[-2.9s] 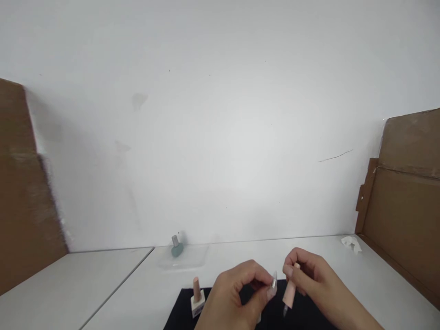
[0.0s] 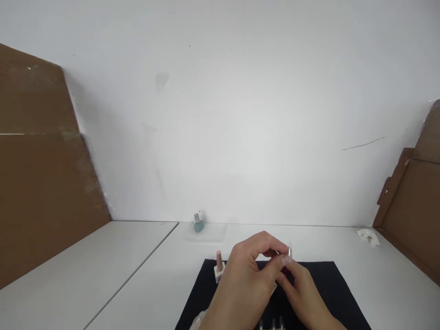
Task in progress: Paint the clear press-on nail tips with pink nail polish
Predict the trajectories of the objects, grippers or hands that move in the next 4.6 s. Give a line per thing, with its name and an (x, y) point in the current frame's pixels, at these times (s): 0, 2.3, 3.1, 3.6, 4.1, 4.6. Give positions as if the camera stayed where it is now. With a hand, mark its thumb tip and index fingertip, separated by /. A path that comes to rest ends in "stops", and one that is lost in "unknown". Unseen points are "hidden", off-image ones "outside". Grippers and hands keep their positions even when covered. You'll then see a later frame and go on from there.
pink nail polish brush cap: hidden (322, 239) (277, 270) (279, 267) hidden hidden
clear nail tip on a small stand: (290, 251) (297, 262) (285, 247) (286, 249) stops
right hand: (274, 268)/(270, 272) (323, 235)/(319, 240) (278, 259)/(275, 262) (277, 267)/(274, 266) (275, 269)/(273, 268) (269, 279)/(265, 274)

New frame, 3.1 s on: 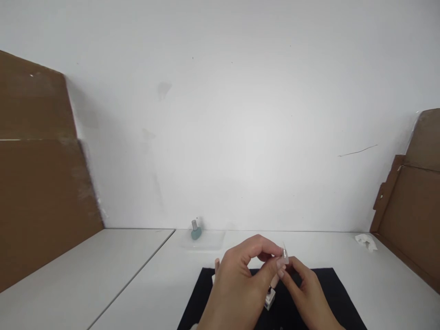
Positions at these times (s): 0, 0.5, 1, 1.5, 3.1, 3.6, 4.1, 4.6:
pink nail polish brush cap: (276, 278) (278, 275) hidden hidden hidden hidden (329, 270) (336, 264)
clear nail tip on a small stand: (285, 254) (286, 255) (286, 256) (288, 257) (300, 268) (300, 267) (303, 275) (308, 282)
left hand: (277, 256)/(283, 264) (278, 256)/(285, 262) (278, 257)/(286, 264) (279, 260)/(287, 265) (315, 272)/(299, 278) (305, 273)/(298, 280) (300, 281)/(306, 287) (301, 285)/(312, 292)
right hand: (277, 266)/(275, 269) (276, 275)/(273, 274) (275, 276)/(272, 276) (269, 287)/(264, 283) unknown

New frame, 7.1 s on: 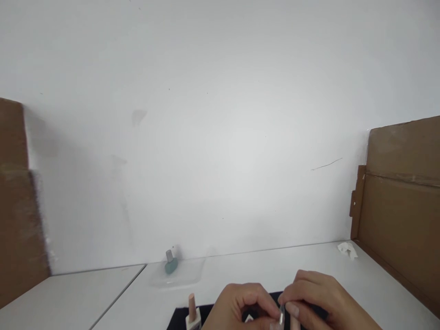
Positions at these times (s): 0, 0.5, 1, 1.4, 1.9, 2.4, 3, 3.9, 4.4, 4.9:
pink nail polish brush cap: (295, 320) (293, 322) (298, 280) (325, 250) (333, 247) (340, 244) (334, 252) (332, 259) (324, 267) (307, 280)
square pink nail polish bottle: (249, 320) (249, 320) (249, 320) (249, 320) (249, 320) (249, 320) (249, 320) (249, 320) outside (260, 305)
clear nail tip on a small stand: hidden hidden (275, 301) outside outside stops
right hand: (287, 303)/(280, 317) (287, 302)/(286, 323) (297, 265)/(295, 276) (325, 248)/(328, 247) unknown

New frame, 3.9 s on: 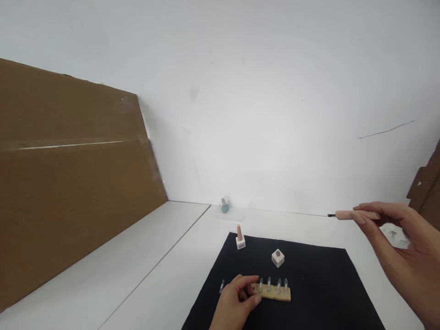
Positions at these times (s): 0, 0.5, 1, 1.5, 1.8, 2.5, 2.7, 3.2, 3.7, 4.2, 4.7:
pink nail polish brush cap: (354, 215) (343, 220) (323, 225) (299, 247) (299, 245) (291, 244) (293, 243) (305, 234) (325, 217) (348, 218) (346, 211)
square pink nail polish bottle: (278, 258) (277, 259) (282, 240) (278, 254) (277, 252) (279, 253) (276, 253) (283, 241) (286, 228) (282, 256) (276, 258)
left hand: (257, 301)/(260, 286) (285, 254)/(281, 243) (287, 246)/(286, 239) (289, 257)/(285, 252) (286, 258)/(279, 247) (287, 259)/(279, 249) (285, 261)/(280, 253) (290, 251)/(287, 243) (292, 236)/(288, 230) (289, 256)/(285, 248) (198, 286)/(192, 301)
right hand: (357, 213)/(360, 215) (345, 219)/(345, 219) (332, 222)/(329, 219) (303, 247)/(299, 242) (306, 249)/(300, 241) (298, 246)/(289, 241) (292, 235)/(293, 235) (304, 226)/(309, 236) (327, 213)/(328, 219) (352, 214)/(351, 220) (349, 208)/(351, 206)

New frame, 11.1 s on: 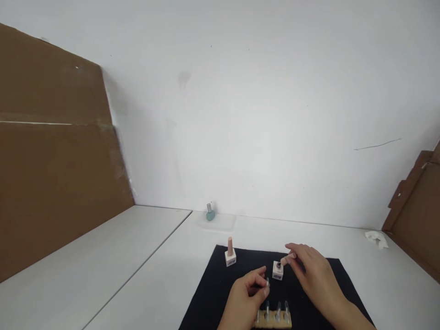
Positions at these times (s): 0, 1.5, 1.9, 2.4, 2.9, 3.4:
left hand: (269, 290)/(266, 292) (281, 284)/(269, 288) (281, 284)/(269, 289) (281, 284)/(269, 289) (279, 284)/(270, 288) (273, 285)/(275, 293)
right hand: (291, 254)/(285, 249) (285, 259)/(274, 249) (284, 258)/(273, 247) (283, 257)/(274, 250) (284, 256)/(278, 249) (293, 254)/(290, 245)

